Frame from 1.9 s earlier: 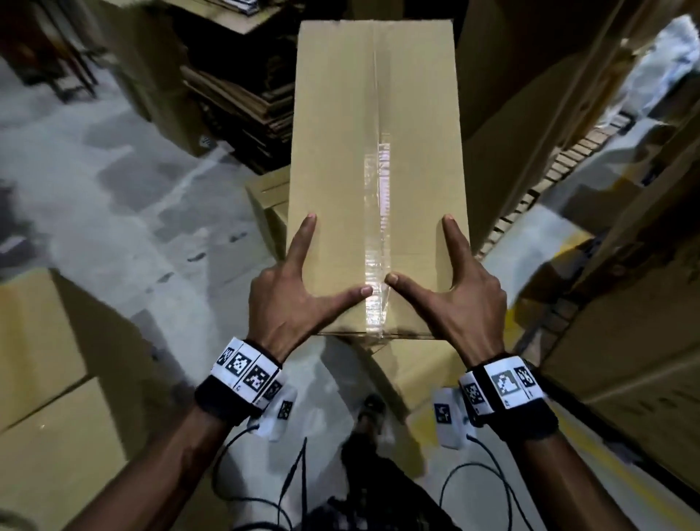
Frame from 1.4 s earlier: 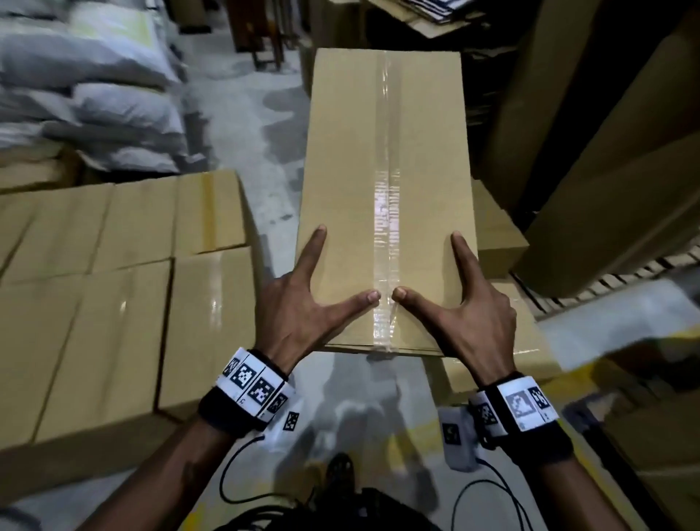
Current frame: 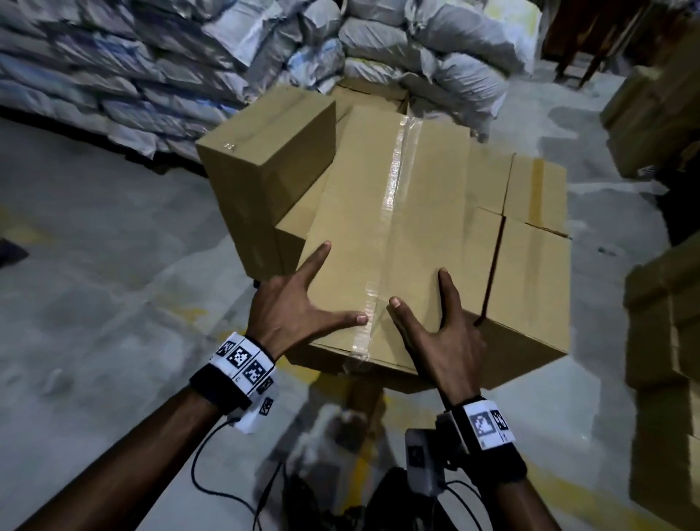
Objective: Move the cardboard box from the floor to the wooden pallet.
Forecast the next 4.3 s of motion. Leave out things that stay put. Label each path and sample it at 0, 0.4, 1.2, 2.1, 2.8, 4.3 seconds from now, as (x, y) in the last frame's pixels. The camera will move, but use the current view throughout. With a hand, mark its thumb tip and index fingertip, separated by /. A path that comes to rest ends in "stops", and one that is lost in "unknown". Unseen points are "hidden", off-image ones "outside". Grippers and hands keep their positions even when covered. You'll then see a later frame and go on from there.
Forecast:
taped brown cardboard box: (388, 235) (362, 213) (352, 194) (340, 203) (346, 193) (352, 180)
left hand: (368, 309)/(327, 238) (323, 237)/(298, 191) (307, 160)/(295, 143) (269, 201)/(273, 169) (255, 189)/(268, 175) (270, 178)/(271, 161)
right hand: (399, 298)/(448, 267) (348, 225)/(388, 210) (325, 158)/(356, 161) (300, 190)/(336, 178) (312, 212)/(330, 179) (324, 202)/(339, 175)

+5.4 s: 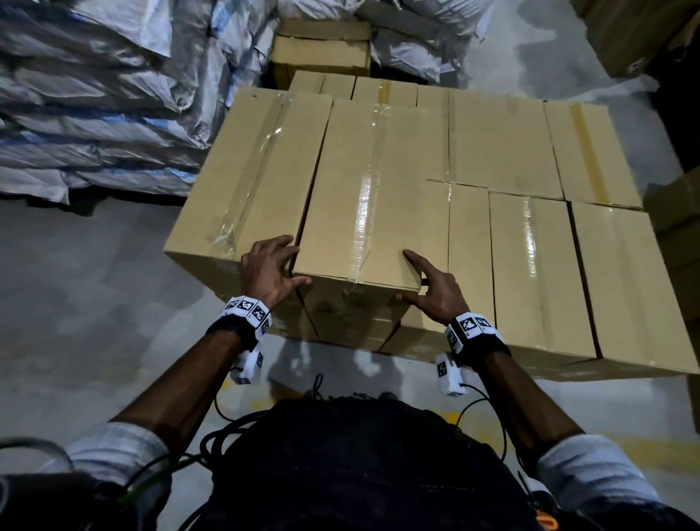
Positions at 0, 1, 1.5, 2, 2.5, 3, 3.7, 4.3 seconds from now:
left hand: (309, 281)/(297, 249) (316, 289)/(305, 240) (490, 394)/(486, 367) outside outside outside outside outside
right hand: (396, 297)/(406, 251) (402, 295)/(421, 258) (527, 367)/(553, 339) outside outside outside outside outside

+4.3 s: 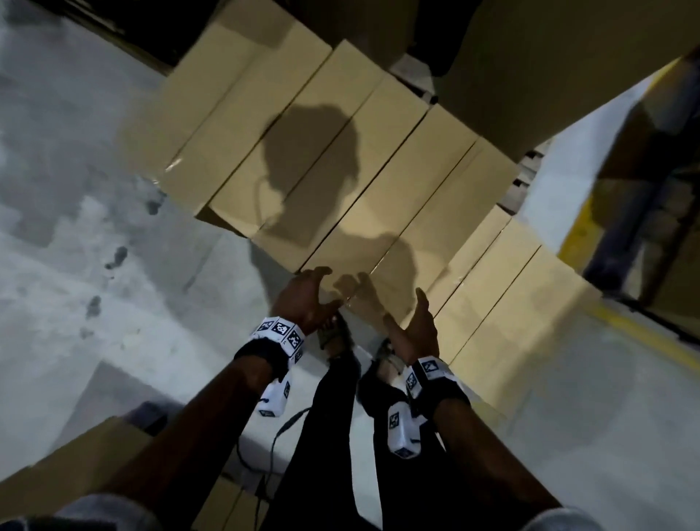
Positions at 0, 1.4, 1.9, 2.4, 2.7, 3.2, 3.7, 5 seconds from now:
taped brown cardboard box: (413, 219) (443, 209) (445, 207) (460, 209) (546, 182) outside hidden hidden
left hand: (341, 302)/(330, 270) (399, 280)/(381, 244) (407, 281)/(391, 239) (440, 290)/(413, 234) (512, 309)/(480, 222) outside unknown
right hand: (386, 314)/(419, 288) (457, 240)/(488, 226) (441, 289)/(471, 270) (456, 288)/(503, 267) (536, 305)/(610, 273) outside unknown

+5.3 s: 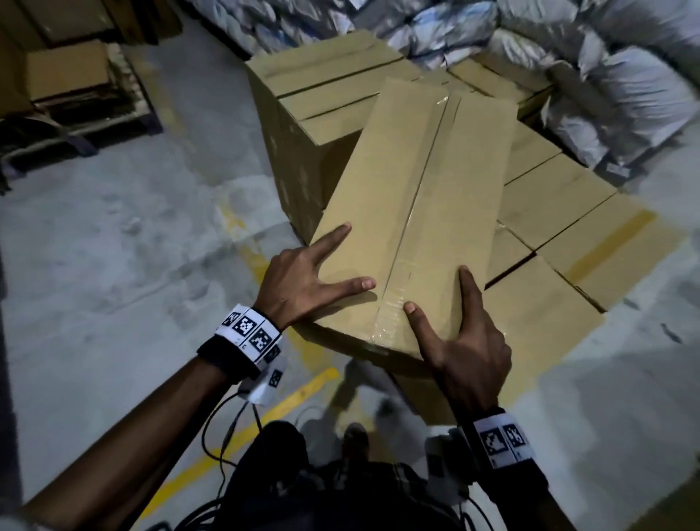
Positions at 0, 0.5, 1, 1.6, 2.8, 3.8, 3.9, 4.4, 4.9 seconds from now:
taped brown cardboard box: (416, 214) (391, 157) (390, 155) (403, 155) (393, 157) (401, 153) (402, 153) (409, 150) (409, 150)
left hand: (373, 279)/(349, 221) (313, 161)/(325, 135) (317, 146)/(332, 131) (343, 155)/(357, 133) (299, 179)/(325, 157) (310, 170)/(337, 139) (311, 169)/(337, 139) (317, 163)/(339, 139) (310, 160)/(339, 138)
right hand: (412, 304)/(469, 266) (340, 198)/(395, 192) (334, 175)/(383, 178) (361, 171)/(404, 178) (332, 210)/(379, 185) (347, 205)/(386, 180) (347, 204)/(387, 180) (357, 200)/(397, 179) (358, 208)/(395, 182)

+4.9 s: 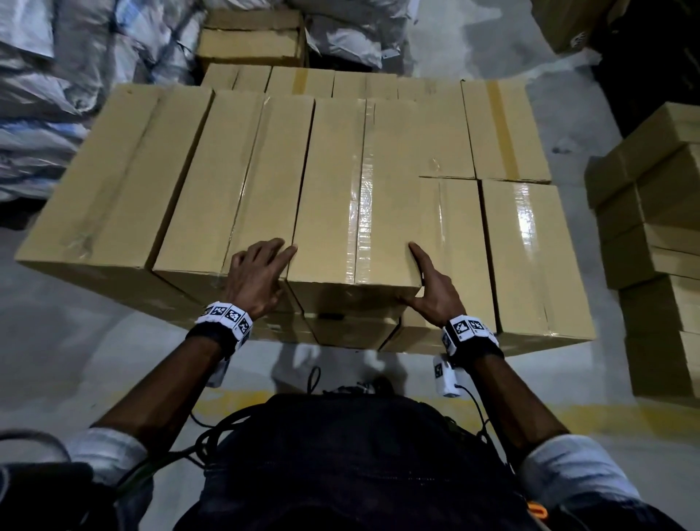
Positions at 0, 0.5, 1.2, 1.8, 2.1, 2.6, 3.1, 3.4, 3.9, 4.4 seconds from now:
left hand: (278, 296)/(289, 247) (293, 290)/(292, 258) (293, 301)/(289, 270) (300, 304)/(290, 273) (299, 304)/(287, 270) (286, 300)/(285, 249) (286, 293)/(285, 249) (296, 302)/(289, 253) (451, 390)/(454, 367) (696, 434)/(684, 405)
right hand: (398, 298)/(412, 243) (416, 293)/(423, 244) (409, 298)/(414, 253) (409, 295)/(413, 256) (411, 296)/(414, 259) (409, 296)/(411, 259) (410, 301)/(412, 260) (408, 316)/(423, 268) (503, 360)/(523, 322) outside

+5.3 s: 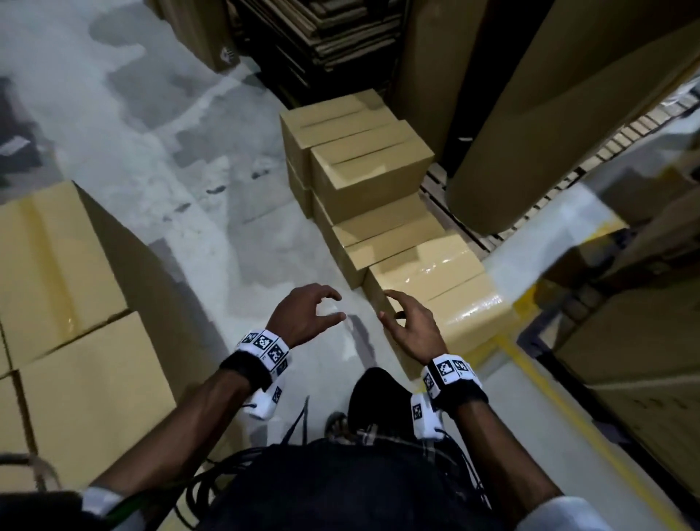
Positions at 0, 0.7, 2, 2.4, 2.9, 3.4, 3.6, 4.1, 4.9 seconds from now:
taped brown cardboard box: (372, 164) (372, 164) (382, 170) (382, 174) (387, 180) (387, 180) (390, 174) (411, 138) (523, 180)
left hand: (347, 316)/(340, 301) (300, 136)/(299, 131) (323, 153)/(318, 151) (335, 152)/(325, 155) (345, 164)/(338, 159) (357, 168)/(356, 152) (360, 157)/(360, 143) (362, 100)/(373, 83) (390, 94)/(448, 67)
right hand: (379, 311)/(385, 293) (330, 134)/(336, 134) (344, 175)/(355, 190) (358, 175)/(370, 191) (368, 179)/(389, 190) (370, 172)/(394, 176) (372, 165)/(397, 170) (369, 116)/(404, 127) (388, 116)/(435, 145)

